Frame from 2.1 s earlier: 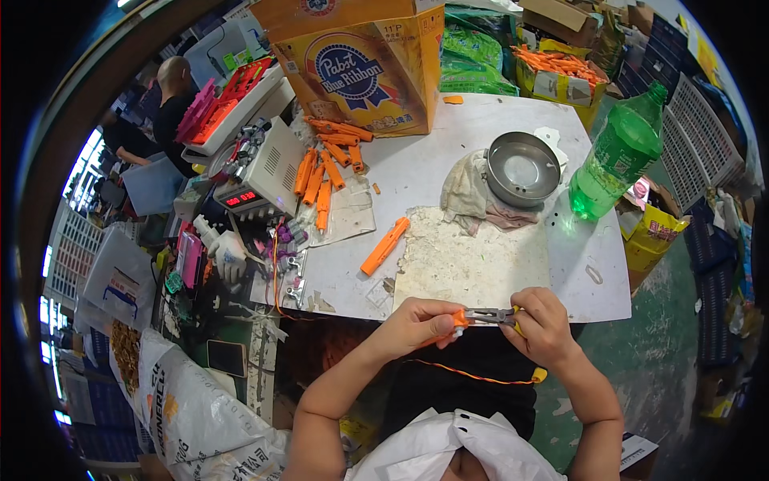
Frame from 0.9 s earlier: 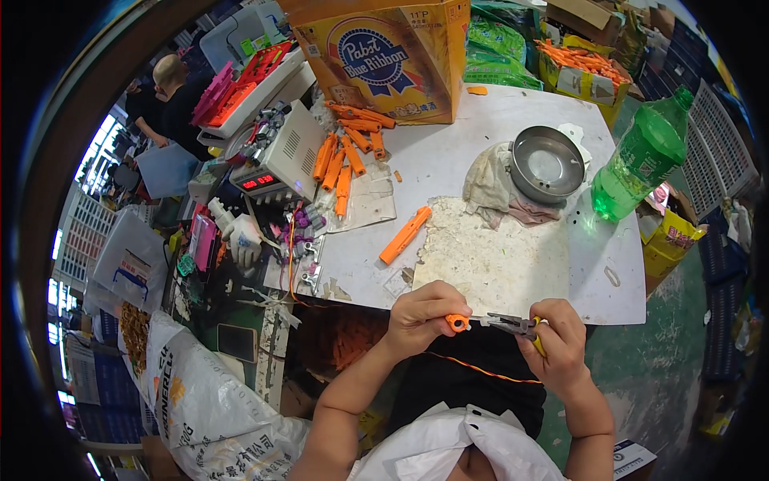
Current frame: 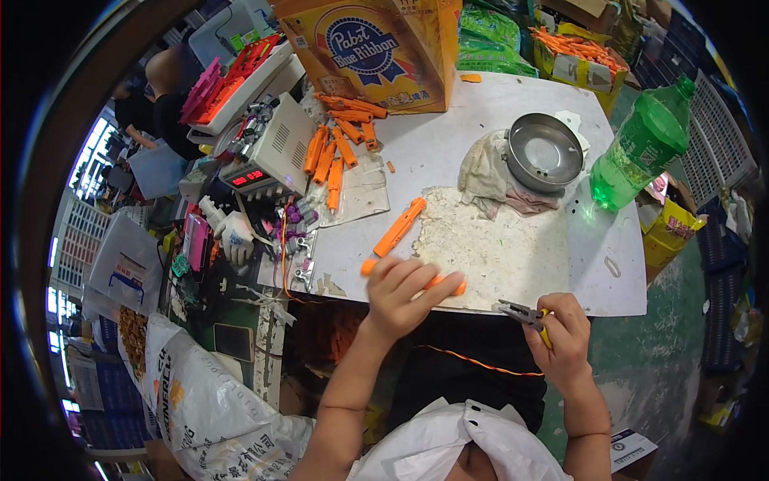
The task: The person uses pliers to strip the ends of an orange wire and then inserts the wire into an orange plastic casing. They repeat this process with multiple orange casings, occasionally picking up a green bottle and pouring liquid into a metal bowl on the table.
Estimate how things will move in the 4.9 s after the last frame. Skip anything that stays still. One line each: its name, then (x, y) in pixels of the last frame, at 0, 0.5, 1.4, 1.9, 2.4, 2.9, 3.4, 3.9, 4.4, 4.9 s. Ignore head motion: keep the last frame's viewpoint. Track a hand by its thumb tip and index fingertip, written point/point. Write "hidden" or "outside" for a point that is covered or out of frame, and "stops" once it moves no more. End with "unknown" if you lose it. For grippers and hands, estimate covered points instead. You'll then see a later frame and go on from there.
orange plastic casing: (415, 278) (407, 255) (438, 329) (451, 337) (457, 330) (463, 324) stops
yellow-handled pliers: (532, 319) (549, 314) (540, 278) (536, 282) (530, 319) (519, 331) (522, 330) (542, 322) (544, 275) (528, 333)
left hand: (446, 291)/(457, 275) (432, 272)/(440, 265) (437, 340)/(454, 321) (456, 346)/(465, 329) (462, 339)/(469, 321) (468, 334)/(472, 309) (474, 337)/(477, 311) (471, 339)/(479, 319) (463, 338)/(473, 323) (470, 337)/(472, 315)
right hand: (521, 328)/(541, 327) (534, 320)/(555, 322) (539, 289)/(550, 290) (536, 294)/(548, 294) (520, 331)/(543, 328) (515, 344)/(533, 337) (520, 345)/(537, 338) (533, 331)/(552, 326) (547, 286)/(558, 280) (539, 348)/(553, 334)

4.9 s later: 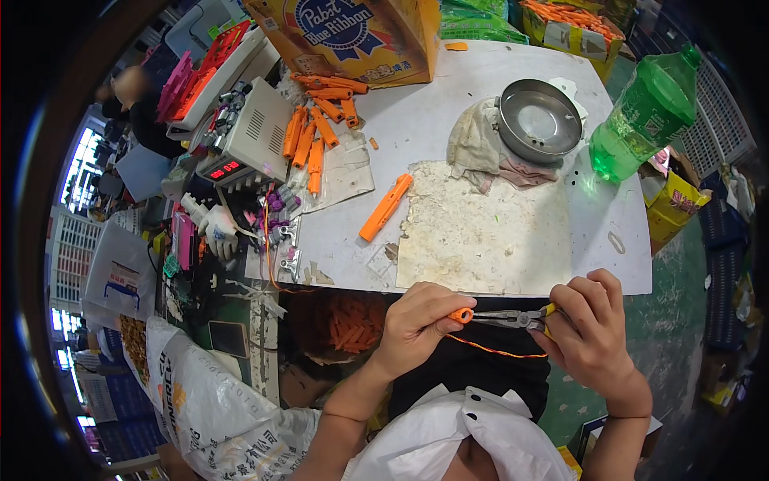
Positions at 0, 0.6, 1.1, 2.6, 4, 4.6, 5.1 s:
yellow-handled pliers: (529, 320) (524, 322) (524, 324) (527, 333) (527, 331) (531, 328) (564, 234)
left hand: (466, 326)/(467, 302) (466, 329)/(467, 303) (467, 336)/(471, 309) (463, 344)/(470, 320) (467, 340)/(473, 313) (468, 338)/(474, 312) (462, 335)/(470, 314)
right hand: (541, 335)/(556, 321) (550, 333)/(556, 321) (550, 329)/(556, 315) (548, 341)/(561, 329) (550, 341)/(558, 329) (553, 343)/(564, 330) (564, 253)/(573, 241)

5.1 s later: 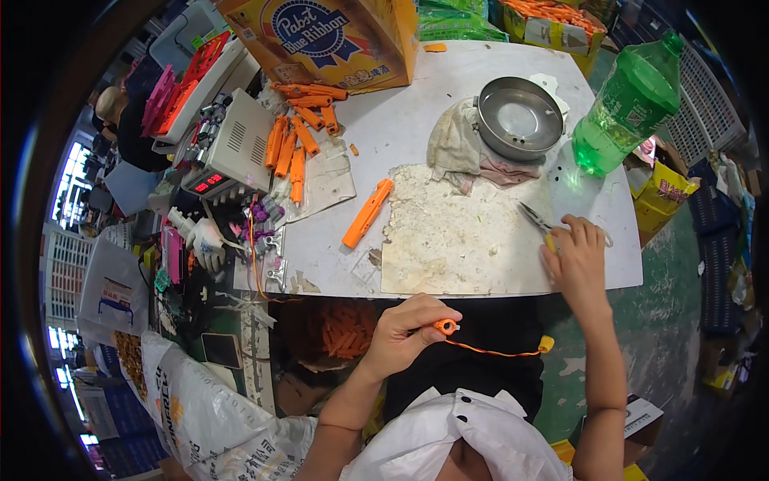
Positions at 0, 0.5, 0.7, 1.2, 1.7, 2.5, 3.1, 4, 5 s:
orange plastic casing: (445, 326) (453, 319) (454, 314) (460, 316) (467, 322) (459, 327) (449, 300) (450, 331) (442, 308)
yellow-handled pliers: (547, 231) (544, 231) (544, 231) (544, 231) (544, 231) (544, 231) (561, 257) (498, 334) (491, 343)
left hand: (447, 337)/(454, 317) (454, 330)/(464, 310) (458, 324)/(463, 303) (464, 323)/(467, 301) (473, 331)/(473, 312) (473, 329)/(477, 310) (457, 303)/(454, 285) (454, 329)/(465, 324) (442, 311)/(450, 305)
right hand: (549, 249)/(557, 237) (495, 252)/(497, 245) (489, 298)/(489, 285) (492, 327)/(480, 306) (496, 335)/(494, 320) (492, 336)/(500, 329) (542, 269)/(545, 276) (490, 340)/(505, 333) (485, 346)/(491, 368)

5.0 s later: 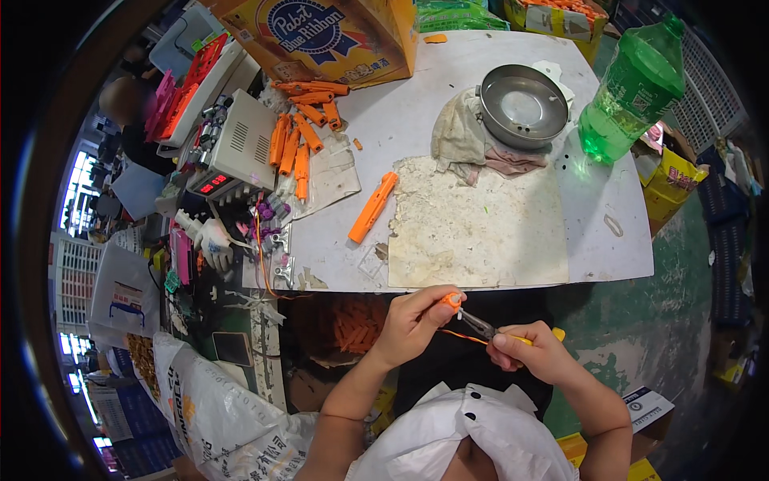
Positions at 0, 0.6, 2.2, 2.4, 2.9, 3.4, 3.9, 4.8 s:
orange plastic casing: (451, 302) (389, 259) (466, 330) (465, 329) (457, 317) (438, 285) (469, 247) (494, 234)
yellow-handled pliers: (500, 337) (526, 298) (550, 341) (550, 343) (568, 325) (604, 196) (611, 228) (593, 232)
left hand: (450, 305)/(458, 298) (372, 229)/(398, 226) (499, 342)/(498, 323) (497, 339)/(493, 322) (490, 322)/(483, 306) (461, 269)/(458, 263) (507, 243)/(506, 232) (519, 245)/(520, 236)
right hand: (495, 340)/(501, 362) (525, 303)/(529, 326) (532, 359)/(560, 346) (550, 353)/(577, 345) (559, 341)/(584, 334) (599, 204)/(608, 211) (607, 237)/(616, 239) (590, 245)/(600, 245)

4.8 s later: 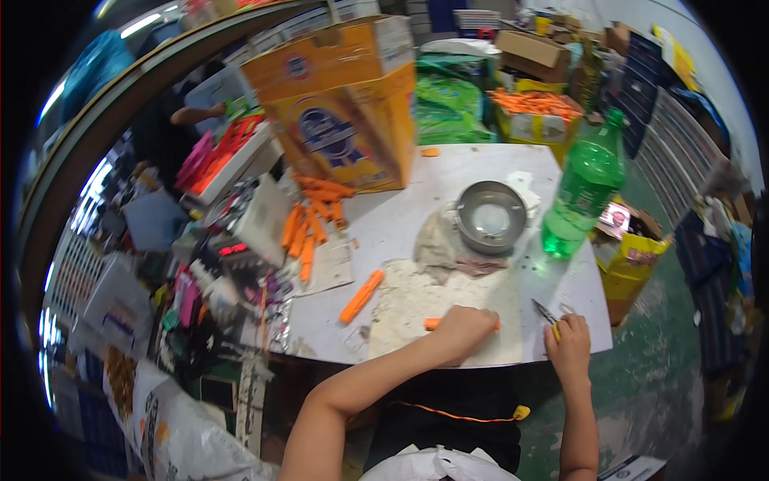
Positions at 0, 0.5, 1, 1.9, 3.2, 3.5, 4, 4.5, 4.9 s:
orange plastic casing: (461, 325) (468, 371) (385, 366) (417, 368) (475, 365) (489, 371) (475, 439) outside hidden
left hand: (482, 334)/(484, 327) (498, 346)/(497, 352) (366, 331)/(390, 330) (424, 323)/(432, 339) (503, 314)/(509, 332) (521, 321)/(523, 338) (482, 462)/(484, 454) outside outside
right hand: (549, 331)/(558, 330) (494, 355)/(498, 339) (531, 312)/(530, 305) (593, 465)/(603, 456) outside outside outside outside unknown

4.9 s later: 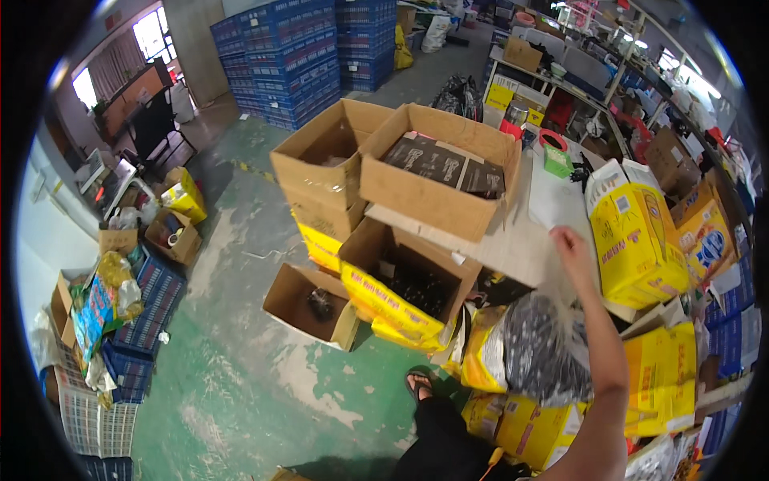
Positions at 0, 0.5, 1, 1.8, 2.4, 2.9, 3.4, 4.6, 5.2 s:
twisted orange wire with yellow connector: (490, 469) (490, 469) (490, 469) (490, 469) (490, 469) (490, 469) hidden outside outside
red bowl of small black parts: (553, 142) (553, 142) (557, 147) (554, 179) (547, 196) (538, 187) hidden hidden hidden
left hand: (453, 460)/(452, 466) (465, 350)/(466, 356) (469, 327)/(469, 334) (461, 352)/(459, 358) (448, 418)/(447, 422) outside outside outside outside
right hand: (556, 234)/(554, 234) (558, 152)/(560, 153) (546, 150)/(551, 154) (555, 203)/(551, 197) (541, 202)/(544, 202) (553, 191)/(552, 185) outside outside outside

